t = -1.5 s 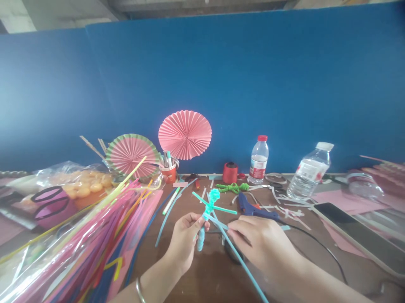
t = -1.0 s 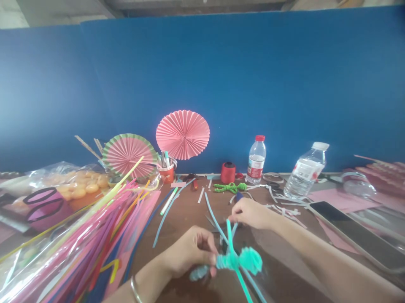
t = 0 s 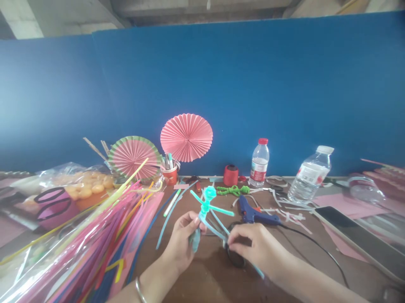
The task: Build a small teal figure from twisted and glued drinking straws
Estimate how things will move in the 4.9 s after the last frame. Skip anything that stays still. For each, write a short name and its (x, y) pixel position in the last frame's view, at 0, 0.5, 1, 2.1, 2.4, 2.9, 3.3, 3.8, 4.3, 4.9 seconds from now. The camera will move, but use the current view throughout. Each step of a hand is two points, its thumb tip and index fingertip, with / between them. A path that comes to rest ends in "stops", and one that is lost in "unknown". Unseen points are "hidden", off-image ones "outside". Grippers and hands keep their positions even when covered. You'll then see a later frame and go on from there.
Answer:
teal pipe-cleaner figure: (203, 215) (226, 251) (207, 217) (210, 220) (209, 221) (226, 259) (229, 258) (211, 222) (208, 220) (230, 260)
left hand: (201, 219)/(198, 225) (223, 250)/(218, 252) (204, 219)/(202, 225) (206, 222)/(204, 228) (206, 222)/(202, 229) (223, 258)/(219, 258) (223, 259)/(221, 259) (208, 225)/(204, 231) (203, 222)/(200, 226) (226, 260)/(222, 256)
right hand: (234, 245)/(231, 248) (223, 207)/(230, 210) (235, 247)/(239, 262) (232, 247)/(218, 250) (235, 234)/(233, 236) (230, 229)/(220, 222) (231, 226)/(220, 227) (223, 221)/(225, 231) (222, 224)/(221, 223) (225, 223)/(221, 221)

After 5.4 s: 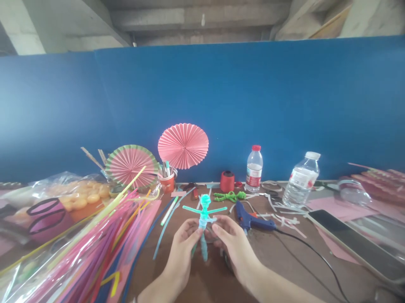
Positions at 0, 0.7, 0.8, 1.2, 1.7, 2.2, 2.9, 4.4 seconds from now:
teal pipe-cleaner figure: (203, 222) (207, 229) (207, 230) (207, 231) (205, 231) (204, 231) (219, 251) (215, 257)
left hand: (203, 227)/(203, 226) (209, 232)/(214, 230) (208, 232)/(214, 230) (210, 232)/(213, 238) (208, 232)/(213, 233) (203, 229)/(206, 228) (220, 252)/(216, 247) (221, 250)/(222, 254)
right hand: (214, 226)/(213, 222) (211, 231)/(216, 229) (210, 232)/(215, 229) (211, 233)/(218, 233) (210, 231)/(213, 229) (213, 227)/(214, 227) (219, 242)/(220, 244) (229, 251)/(220, 254)

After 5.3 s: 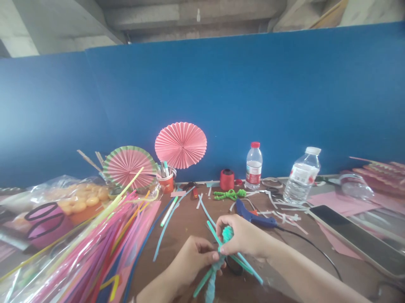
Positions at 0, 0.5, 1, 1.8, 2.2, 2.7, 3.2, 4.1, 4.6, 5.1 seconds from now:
teal pipe-cleaner figure: (219, 257) (218, 256) (218, 255) (190, 223) (192, 221) (194, 225) (194, 200) (211, 218) (214, 217) (221, 204)
long light blue pipe cleaner: (215, 226) (215, 226) (215, 226) (226, 237) (245, 211) (237, 208) (240, 204) (242, 206) (241, 209) (244, 210)

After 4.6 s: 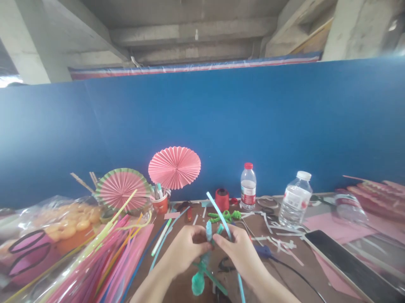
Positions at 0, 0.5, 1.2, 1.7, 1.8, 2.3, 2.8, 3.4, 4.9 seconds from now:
teal pipe-cleaner figure: (205, 255) (212, 240) (201, 251) (211, 249) (212, 249) (209, 239) (205, 266) (211, 242) (213, 247)
long light blue pipe cleaner: (234, 244) (236, 245) (236, 236) (238, 243) (239, 241) (237, 237) (234, 271) (235, 242) (236, 241)
left hand: (213, 246)/(212, 245) (211, 243)/(215, 244) (213, 242)/(212, 248) (202, 243)/(210, 239) (202, 243)/(210, 242) (209, 239)/(213, 242) (217, 249)/(219, 258) (205, 243)/(210, 243) (204, 241)/(213, 243)
right hand: (216, 234)/(214, 236) (220, 228)/(223, 240) (220, 232)/(222, 240) (222, 231)/(225, 241) (220, 232)/(224, 239) (221, 236)/(219, 241) (227, 251)/(218, 254) (218, 232)/(222, 239) (218, 232)/(222, 239)

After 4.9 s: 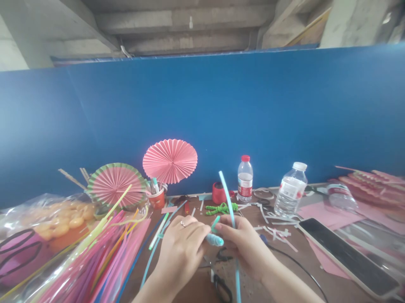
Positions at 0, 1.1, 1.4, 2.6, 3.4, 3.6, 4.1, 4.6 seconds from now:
teal pipe-cleaner figure: (211, 238) (199, 234) (190, 261) (196, 261) (201, 248) (197, 242) (200, 242) (197, 237)
long light blue pipe cleaner: (234, 231) (226, 223) (237, 258) (224, 273) (237, 230) (232, 233) (238, 233) (229, 226)
left hand: (201, 233)/(210, 235) (207, 231)/(207, 239) (212, 237)/(211, 241) (211, 237)/(210, 240) (201, 237)/(208, 236) (204, 235)/(207, 240) stops
right hand: (215, 223)/(219, 231) (218, 229)/(214, 232) (226, 246)/(209, 244) (224, 239)/(215, 243) (215, 231)/(213, 230) (221, 232)/(215, 234) (215, 229)/(214, 230) (219, 228)/(216, 236)

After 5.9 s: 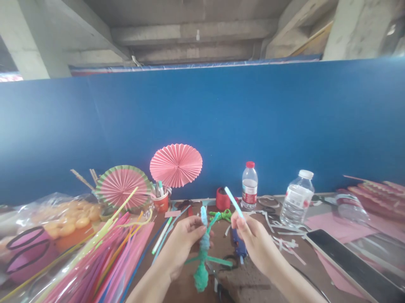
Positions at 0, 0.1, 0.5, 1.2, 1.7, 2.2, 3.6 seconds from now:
teal pipe-cleaner figure: (204, 247) (203, 244) (202, 238) (206, 241) (209, 242) (207, 238) (206, 231)
long light blue pipe cleaner: (244, 221) (242, 220) (235, 228) (242, 240) (244, 245) (252, 251) (234, 243)
left hand: (208, 225)/(209, 227) (206, 223)/(206, 225) (201, 219)/(202, 221) (207, 224)/(208, 219) (211, 224)/(212, 221) (209, 220)/(207, 220) (209, 224)/(212, 227)
right hand: (238, 217)/(237, 232) (236, 217)/(239, 235) (232, 223)/(231, 237) (238, 234)/(221, 223) (234, 238)/(221, 234) (231, 239)/(219, 234) (228, 237)/(223, 238)

